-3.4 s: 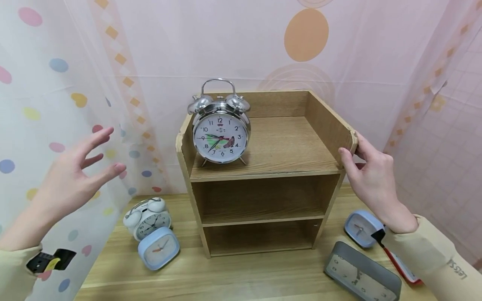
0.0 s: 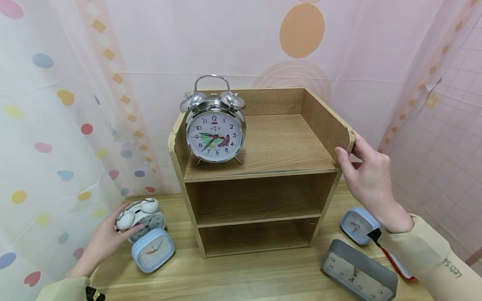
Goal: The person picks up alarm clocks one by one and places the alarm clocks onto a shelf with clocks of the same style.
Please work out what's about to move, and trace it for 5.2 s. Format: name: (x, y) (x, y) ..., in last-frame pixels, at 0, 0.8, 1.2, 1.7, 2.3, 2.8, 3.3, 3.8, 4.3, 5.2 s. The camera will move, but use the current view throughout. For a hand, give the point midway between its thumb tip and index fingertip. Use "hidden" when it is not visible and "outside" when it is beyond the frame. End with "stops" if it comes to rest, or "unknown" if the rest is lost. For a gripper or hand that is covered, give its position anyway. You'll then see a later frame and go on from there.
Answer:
white twin-bell alarm clock: (142, 220) (142, 220) (141, 220) (137, 215) (127, 210) (124, 211) (122, 219) (125, 228) (140, 240) (182, 240)
left hand: (127, 213) (129, 215) (129, 215) (123, 211) (113, 204) (109, 205) (108, 213) (111, 222) (127, 234) (168, 233)

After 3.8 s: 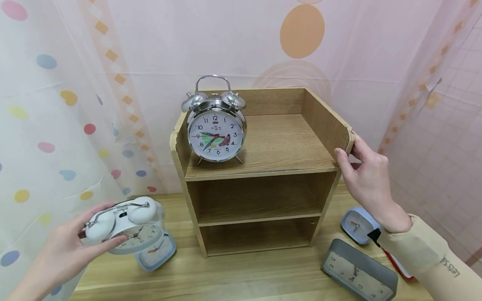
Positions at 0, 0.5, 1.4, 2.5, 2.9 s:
white twin-bell alarm clock: (127, 226) (141, 238) (182, 238) (222, 215) (238, 198)
left hand: (113, 220) (128, 232) (170, 232) (206, 207) (221, 191)

